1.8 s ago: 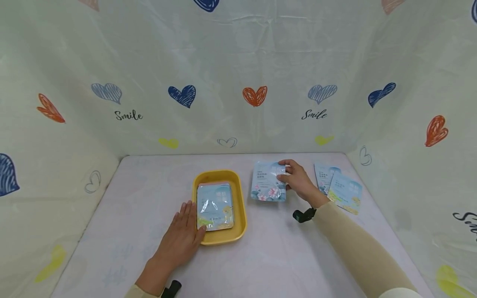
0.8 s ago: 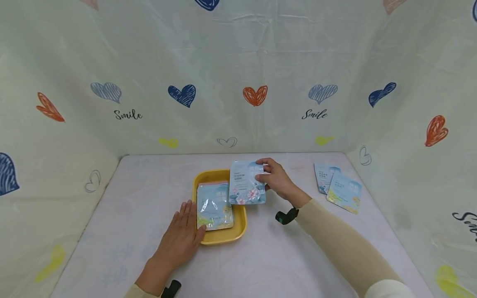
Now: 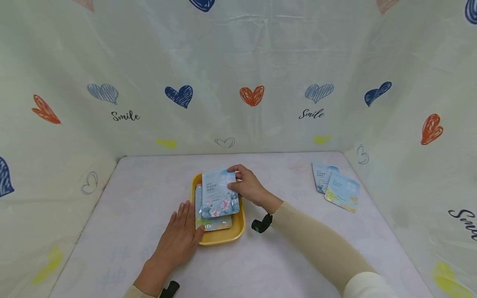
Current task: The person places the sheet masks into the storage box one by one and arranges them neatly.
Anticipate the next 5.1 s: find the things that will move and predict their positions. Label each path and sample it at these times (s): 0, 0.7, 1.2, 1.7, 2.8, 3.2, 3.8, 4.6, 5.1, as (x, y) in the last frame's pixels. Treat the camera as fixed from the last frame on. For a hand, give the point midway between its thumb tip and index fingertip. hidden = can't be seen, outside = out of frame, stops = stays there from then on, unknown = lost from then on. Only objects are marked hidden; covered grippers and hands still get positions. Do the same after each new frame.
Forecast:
blue sheet mask with pink flowers: (220, 194) (213, 202) stops
blue and yellow sheet mask: (342, 191) (342, 191) (342, 191) (342, 191) (342, 191) (342, 191) (343, 191) (317, 189) (292, 193)
right hand: (224, 179) (214, 187) (213, 191) (218, 190) (273, 172) (314, 180) (333, 194) (305, 197) (278, 202)

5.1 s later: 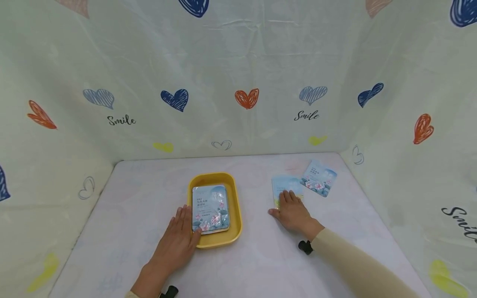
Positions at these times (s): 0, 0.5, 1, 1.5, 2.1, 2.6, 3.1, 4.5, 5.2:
blue and yellow sheet mask: (288, 194) (275, 196) (276, 196) (276, 197) (275, 196) (275, 187) (277, 189) (255, 186) (230, 190)
right hand: (275, 204) (266, 200) (278, 187) (277, 190) (277, 190) (275, 177) (279, 175) (262, 173) (237, 176)

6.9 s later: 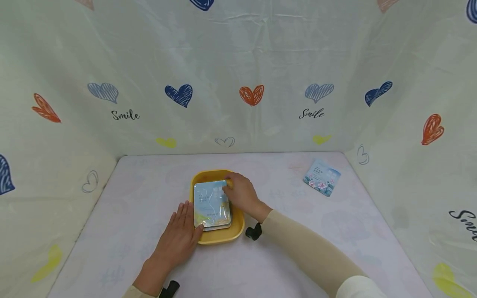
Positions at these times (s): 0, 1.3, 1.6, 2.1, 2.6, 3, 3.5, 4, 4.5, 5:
blue sheet mask with pink flowers: (322, 177) (323, 176) (321, 177) (302, 181) (281, 189) stops
right hand: (222, 183) (309, 175) (309, 179) (290, 186) (271, 200) (266, 203) (278, 185) (277, 187) (277, 185) (277, 177)

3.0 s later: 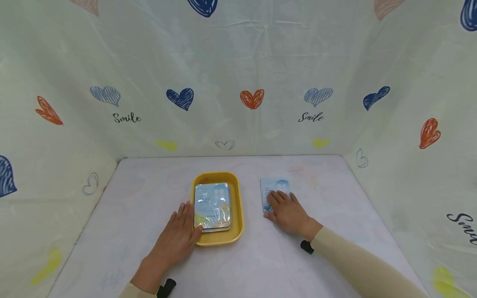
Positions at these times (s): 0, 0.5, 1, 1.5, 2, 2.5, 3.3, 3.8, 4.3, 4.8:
blue sheet mask with pink flowers: (276, 196) (277, 196) (277, 196) (276, 195) (277, 193) (273, 196) (270, 191) (263, 184) (242, 189) (221, 196)
right hand: (266, 206) (278, 188) (277, 190) (277, 188) (277, 180) (277, 182) (277, 176) (270, 170) (249, 174) (227, 180)

